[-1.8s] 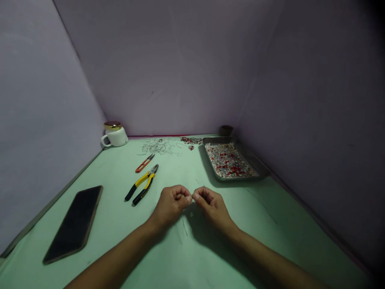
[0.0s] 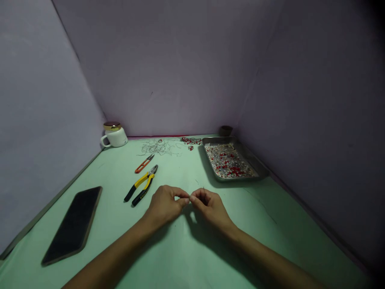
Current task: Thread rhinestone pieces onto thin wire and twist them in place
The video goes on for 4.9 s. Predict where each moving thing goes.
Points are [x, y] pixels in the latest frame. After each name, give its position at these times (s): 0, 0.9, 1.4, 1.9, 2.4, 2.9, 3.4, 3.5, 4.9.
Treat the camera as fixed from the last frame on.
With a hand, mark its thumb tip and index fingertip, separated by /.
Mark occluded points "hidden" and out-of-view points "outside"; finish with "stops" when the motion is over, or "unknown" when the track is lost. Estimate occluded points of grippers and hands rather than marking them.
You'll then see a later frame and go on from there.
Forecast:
left hand: [188, 201]/[190, 201] [182, 192]/[182, 194] [185, 195]/[184, 197] [185, 196]/[184, 198] [184, 195]/[183, 197] [185, 194]/[183, 197] [189, 195]/[186, 200] [188, 195]/[185, 201] [191, 193]/[186, 200]
right hand: [191, 197]/[192, 202] [201, 198]/[201, 216] [186, 203]/[183, 213] [189, 202]/[182, 204] [189, 201]/[187, 210] [192, 199]/[190, 204] [196, 200]/[194, 203] [197, 199]/[196, 203] [197, 202]/[196, 209]

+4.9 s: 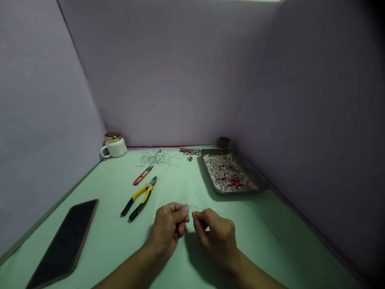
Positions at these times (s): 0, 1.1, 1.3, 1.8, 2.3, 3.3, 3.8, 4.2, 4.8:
thin wire with rhinestones: [189, 208] [189, 208] [185, 207] [191, 217] [191, 220] [191, 219] [191, 216] [195, 205] [195, 210]
left hand: [191, 207]/[186, 215] [191, 205]/[191, 210] [188, 203]/[183, 213] [192, 219]/[189, 224] [192, 218]/[187, 222] [189, 221]/[188, 224] [181, 220]/[181, 221] [168, 190]/[167, 194] [197, 219]/[192, 226]
right hand: [198, 217]/[196, 225] [190, 218]/[193, 228] [186, 223]/[187, 229] [193, 212]/[188, 217] [191, 217]/[188, 219] [192, 217]/[192, 222] [190, 214]/[194, 219] [195, 206]/[200, 210] [195, 206]/[198, 212]

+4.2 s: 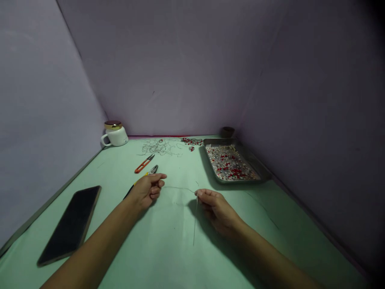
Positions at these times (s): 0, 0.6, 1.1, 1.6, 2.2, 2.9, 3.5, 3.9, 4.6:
yellow and black pliers: [146, 177] [146, 177] [146, 177] [148, 178] [190, 194] [191, 193] [190, 194] [179, 198] [154, 183]
thin wire with rhinestones: [196, 193] [195, 198] [196, 198] [204, 189] [218, 176] [215, 181] [212, 180] [206, 183] [193, 202]
left hand: [169, 179]/[168, 182] [197, 206]/[192, 213] [195, 207]/[192, 212] [146, 187]/[141, 184] [172, 215]/[190, 195] [174, 216]/[192, 193] [171, 219]/[197, 202] [171, 222]/[183, 212] [158, 185]/[160, 190]
right hand: [195, 194]/[200, 198] [195, 194]/[198, 200] [198, 191]/[198, 200] [205, 185]/[209, 193] [222, 173]/[220, 182] [216, 177]/[217, 187] [214, 175]/[214, 183] [207, 180]/[208, 188] [191, 198]/[198, 207]

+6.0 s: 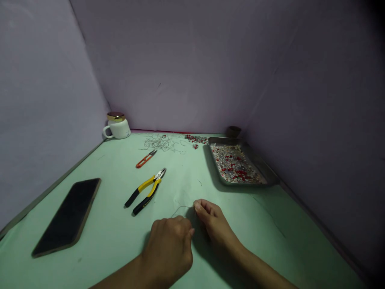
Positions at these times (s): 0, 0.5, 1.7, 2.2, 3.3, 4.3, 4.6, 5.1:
yellow and black pliers: [149, 187] [149, 187] [149, 187] [154, 182] [187, 203] [190, 206] stops
thin wire with rhinestones: [193, 207] [194, 207] [191, 210] [212, 183] [217, 187] stops
left hand: [187, 228]/[187, 241] [190, 228]/[188, 242] [182, 206]/[185, 209] [149, 194]/[150, 194] [171, 220]/[187, 203] [172, 215]/[186, 203] stops
right hand: [192, 201]/[196, 213] [192, 202]/[198, 214] [190, 206]/[195, 213] [215, 184]/[218, 194] [224, 185]/[214, 191] [224, 185]/[214, 193] stops

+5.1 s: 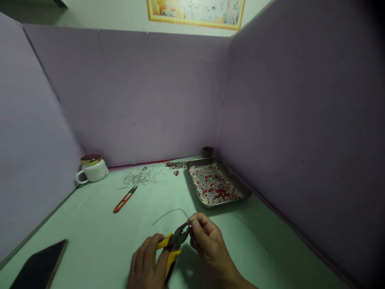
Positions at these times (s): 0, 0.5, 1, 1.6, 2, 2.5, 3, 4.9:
yellow and black pliers: [171, 248] [168, 246] [136, 233] [125, 242] [125, 242] [125, 242] [125, 242] [153, 250]
thin wire with rhinestones: [189, 221] [202, 205] [173, 254] [167, 268] [178, 235] [178, 238] [178, 235] [186, 220]
left hand: [156, 265]/[169, 248] [152, 268]/[170, 244] [145, 236]/[144, 228] [163, 268]/[159, 286] [152, 238]/[159, 247] [173, 279]/outside [170, 273]/outside [159, 286]/[168, 265]
right hand: [193, 218]/[191, 227] [202, 205]/[201, 212] [172, 253]/[179, 257] [166, 267]/[172, 272] [176, 232]/[182, 239] [178, 234]/[183, 242] [179, 235]/[183, 238] [186, 217]/[191, 223]

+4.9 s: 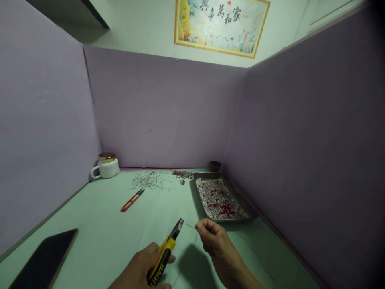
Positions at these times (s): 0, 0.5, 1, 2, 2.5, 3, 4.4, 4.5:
yellow and black pliers: [167, 249] hidden hidden [165, 260] [166, 257] hidden [138, 228] [138, 228]
thin wire with rhinestones: [196, 227] [195, 230] [193, 233] [193, 235] [195, 229] [191, 231] [189, 237] [189, 238]
right hand: [196, 224]/[199, 232] [195, 226]/[199, 235] [193, 231]/[197, 239] [194, 232]/[196, 239] [198, 227]/[198, 232] [196, 229]/[197, 236] [190, 234]/[196, 240] [190, 235]/[196, 241]

